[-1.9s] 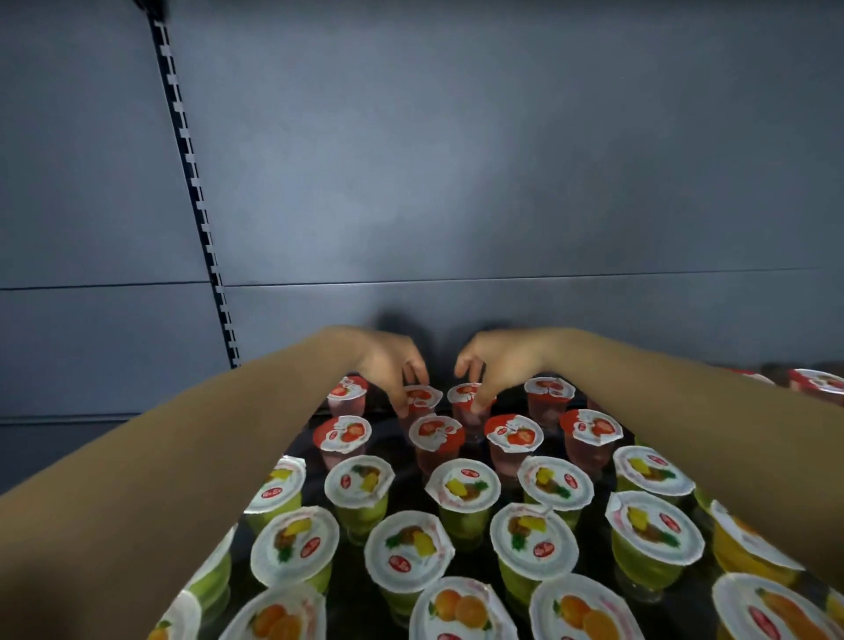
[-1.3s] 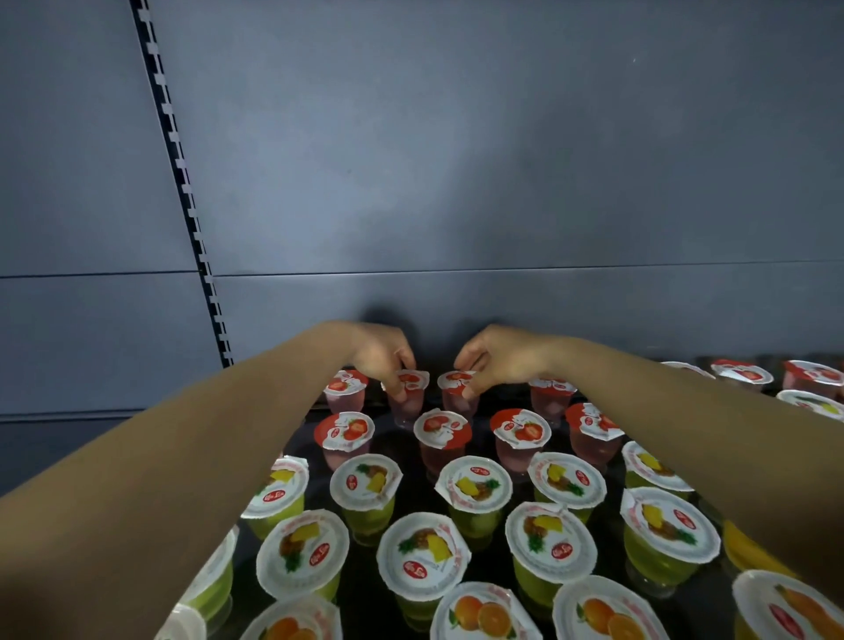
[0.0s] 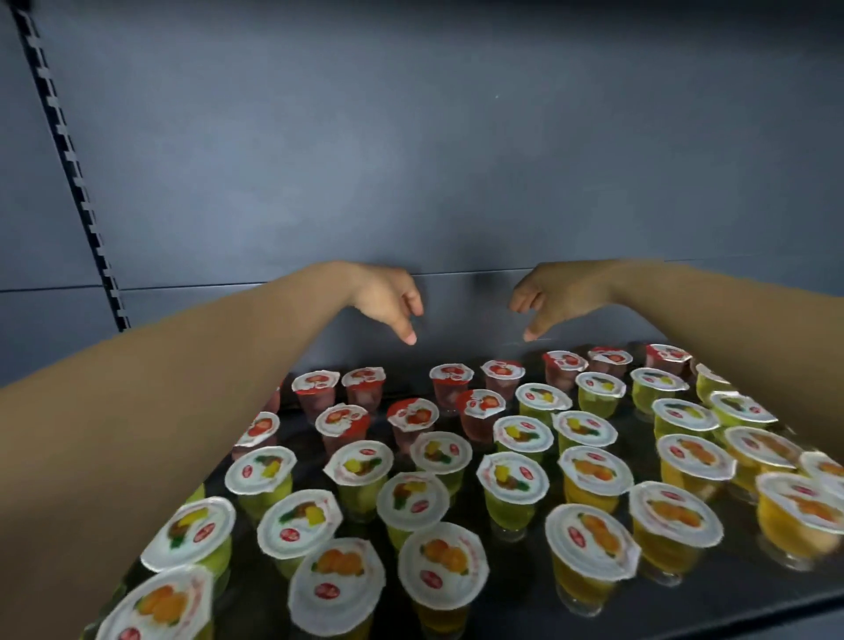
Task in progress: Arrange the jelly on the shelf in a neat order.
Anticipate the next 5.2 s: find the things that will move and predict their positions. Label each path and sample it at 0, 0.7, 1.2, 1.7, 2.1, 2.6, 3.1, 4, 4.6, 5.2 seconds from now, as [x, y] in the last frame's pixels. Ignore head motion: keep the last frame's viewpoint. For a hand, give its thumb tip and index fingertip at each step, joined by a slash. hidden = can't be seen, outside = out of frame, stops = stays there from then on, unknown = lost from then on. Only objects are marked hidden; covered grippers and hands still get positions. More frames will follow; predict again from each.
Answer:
red jelly cup: [451, 380] [453, 381] [439, 378] [427, 378] stops
red jelly cup: [502, 376] [501, 376] [479, 374] [467, 373] stops
left hand: [417, 338]/[422, 310] [458, 383]/[463, 362] [446, 383]/[449, 363] [430, 383]/[430, 363] [432, 380]/[422, 364] [488, 334]/[468, 297] [651, 359]/[596, 313] [627, 338]/[584, 310] [581, 355]/[557, 359] [588, 360]/[566, 358]
right hand: [517, 336]/[508, 308] [508, 379]/[488, 352] [487, 380]/[471, 354] [476, 380]/[460, 352] [478, 379]/[461, 351] [589, 328]/[570, 286] [795, 368]/[745, 302] [700, 337]/[671, 310] [615, 359]/[597, 337] [610, 362]/[592, 338]

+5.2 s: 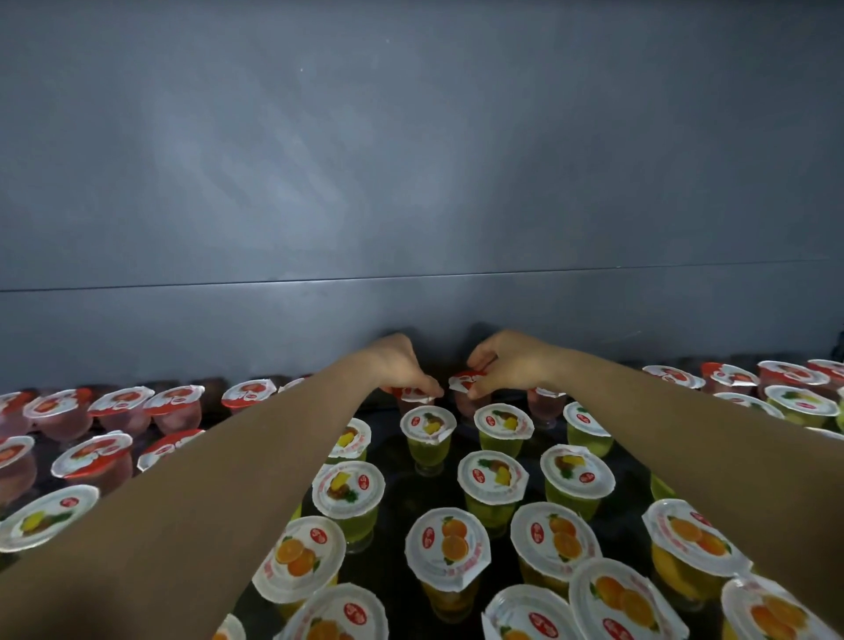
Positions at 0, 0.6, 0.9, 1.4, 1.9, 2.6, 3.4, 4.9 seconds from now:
red jelly cup: [414, 396] [385, 394] [379, 394] [375, 393] [381, 403] hidden hidden hidden
red jelly cup: [468, 389] [468, 390] [449, 388] [434, 387] stops
left hand: [446, 388]/[417, 385] [399, 391]/[385, 392] [390, 399]/[379, 394] [386, 394]/[375, 387] [429, 353]/[408, 319] [754, 468]/[654, 365] [644, 411]/[598, 342] [535, 396]/[544, 379]
right hand: [468, 392]/[466, 360] [468, 392]/[465, 359] [447, 391]/[445, 359] [438, 391]/[429, 360] [530, 344]/[515, 302] outside/[839, 368] [820, 403]/[766, 340] [621, 398]/[581, 363]

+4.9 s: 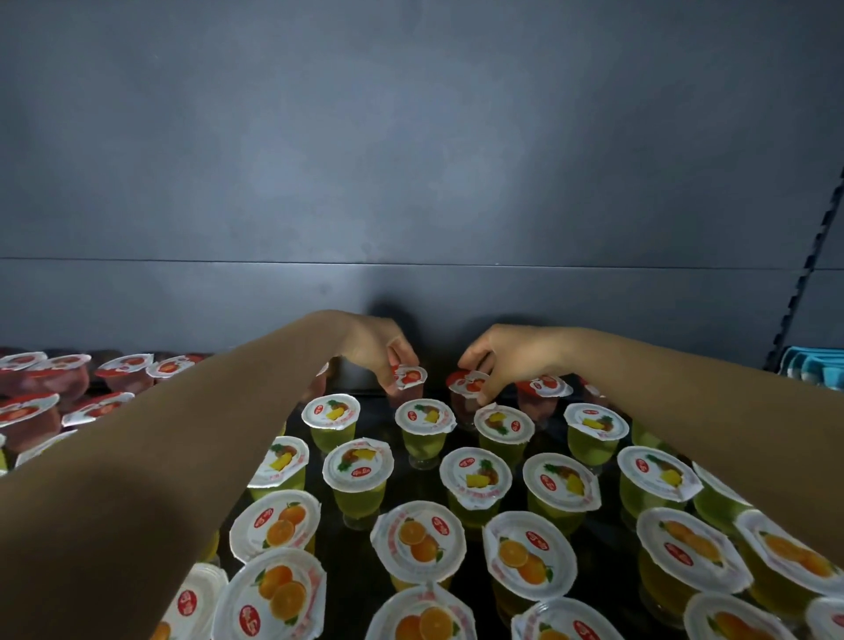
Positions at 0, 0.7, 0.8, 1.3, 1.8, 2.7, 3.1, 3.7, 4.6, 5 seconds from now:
red jelly cup: [407, 383] [376, 376] stops
red jelly cup: [468, 389] [423, 376] stops
red jelly cup: [543, 395] [543, 395] [543, 395] [543, 395] [543, 395] [550, 393] [549, 393] [512, 385] stops
red jelly cup: [609, 391] [609, 391] [609, 391] [609, 391] [609, 391] [604, 391] [598, 390] [558, 382] stops
left hand: [394, 391]/[418, 376] [366, 381]/[385, 358] [366, 382]/[385, 359] [387, 347]/[399, 304] [503, 352]/[512, 278] [549, 397]/[543, 378] [554, 396]/[542, 386] [511, 390]/[507, 377] [521, 364]/[510, 333] [598, 358]/[581, 295]
right hand: [478, 400]/[457, 363] [428, 386]/[417, 361] [427, 388]/[416, 360] [483, 365]/[464, 314] [650, 386]/[629, 283] [614, 400]/[589, 362] [608, 395]/[590, 373] [567, 387]/[553, 360] [586, 365]/[569, 342] [756, 378]/[705, 317]

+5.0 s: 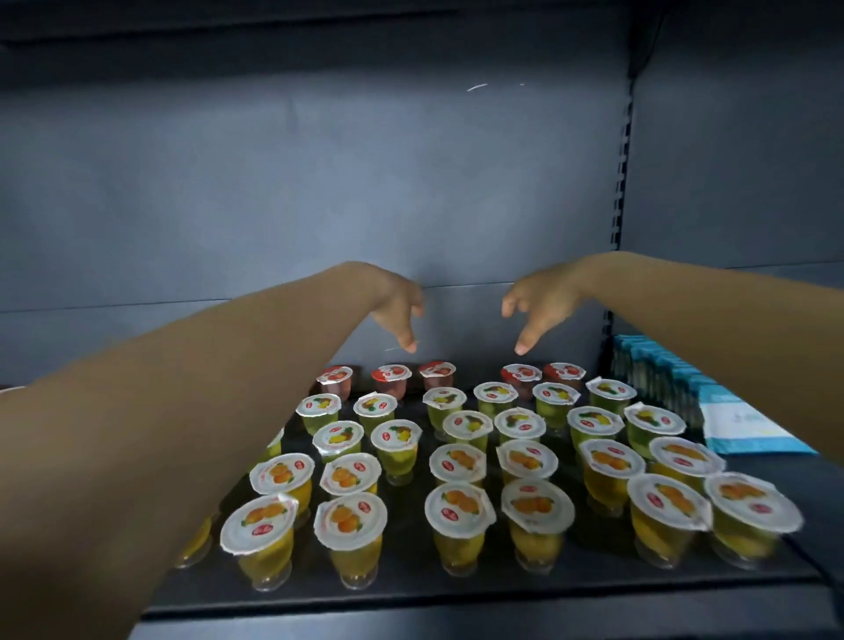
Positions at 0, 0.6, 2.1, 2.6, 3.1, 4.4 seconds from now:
red jelly cup: [521, 377] [521, 377] [512, 373] [505, 371] [502, 375] hidden
red jelly cup: [564, 376] [564, 376] [538, 371] [533, 371] [543, 374] hidden
left hand: [417, 347]/[420, 306] [546, 377]/[529, 322] [513, 381]/[509, 375] [505, 378]/[502, 373] [432, 354]/[433, 308] outside
right hand: [511, 350]/[501, 314] [632, 380]/[612, 325] [541, 376]/[527, 355] [537, 375]/[525, 354] [512, 350]/[502, 301] outside

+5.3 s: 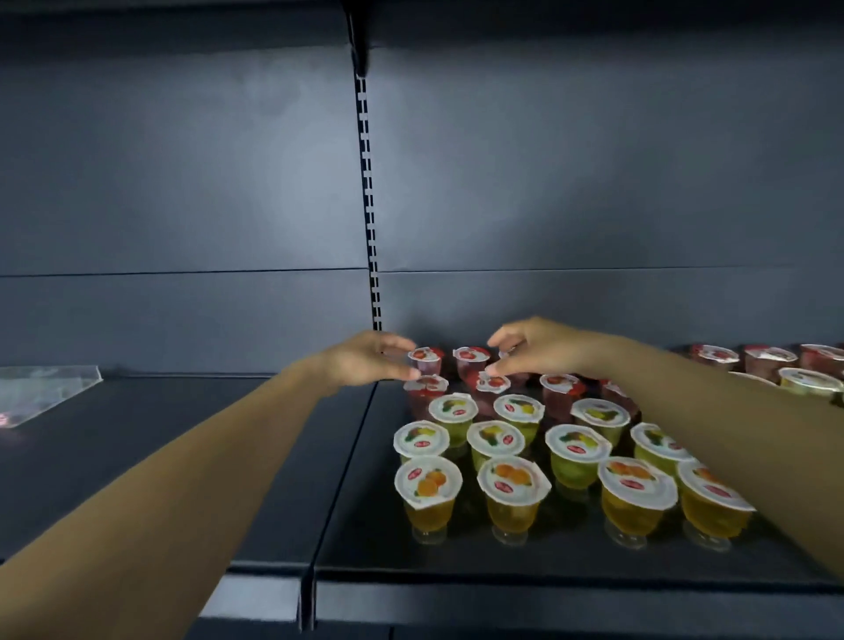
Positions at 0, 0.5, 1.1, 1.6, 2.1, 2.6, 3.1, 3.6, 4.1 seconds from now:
left hand: [420, 375]/[418, 349] [419, 397]/[428, 373] [423, 385]/[432, 366] [421, 386]/[430, 365] [423, 364]/[418, 347] [501, 371]/[491, 326] [592, 365]/[579, 329] [581, 391]/[576, 371] [571, 392]/[562, 382]
right hand: [484, 371]/[485, 346] [479, 389]/[477, 366] [476, 383]/[472, 363] [474, 383]/[469, 362] [510, 349]/[508, 320] [637, 390]/[619, 335] [680, 366]/[665, 336] [626, 393]/[602, 369] [606, 389]/[588, 367]

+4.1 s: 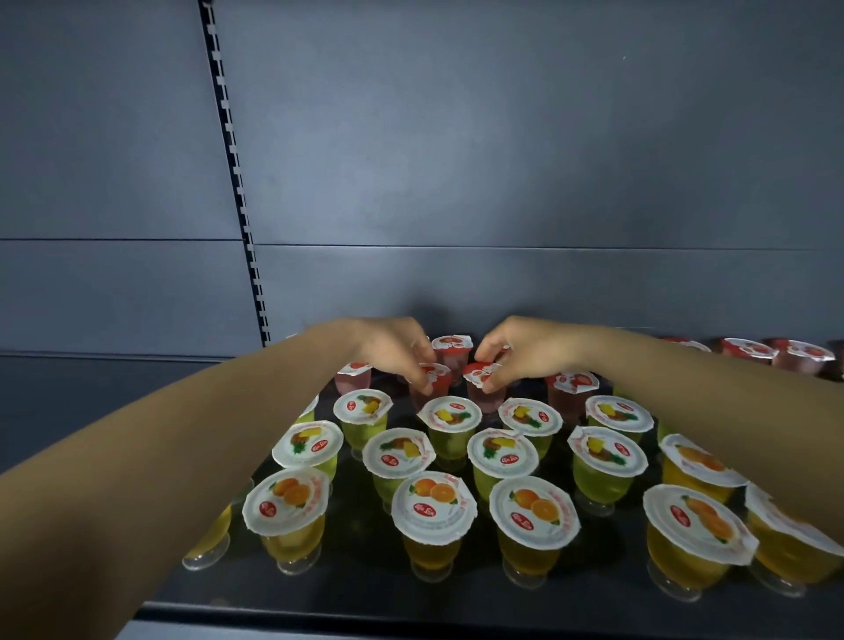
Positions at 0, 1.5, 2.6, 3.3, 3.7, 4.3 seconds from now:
red jelly cup: [430, 380] [404, 402] hidden hidden hidden hidden
red jelly cup: [484, 383] [463, 378] stops
red jelly cup: [574, 391] [574, 391] [574, 391] [573, 388] [554, 386] [523, 380]
green pineapple jelly cup: [642, 388] [642, 388] [642, 388] [638, 385] [621, 382] [590, 377]
left hand: [437, 387]/[438, 375] [521, 350]/[507, 288] [586, 378]/[588, 344] [574, 393]/[583, 368] [561, 388]/[565, 374] [531, 386]/[534, 370]
right hand: [479, 384]/[472, 358] [686, 368]/[659, 288] [645, 375]/[628, 350] [626, 386]/[604, 363] [607, 383]/[588, 361] [577, 379]/[560, 359]

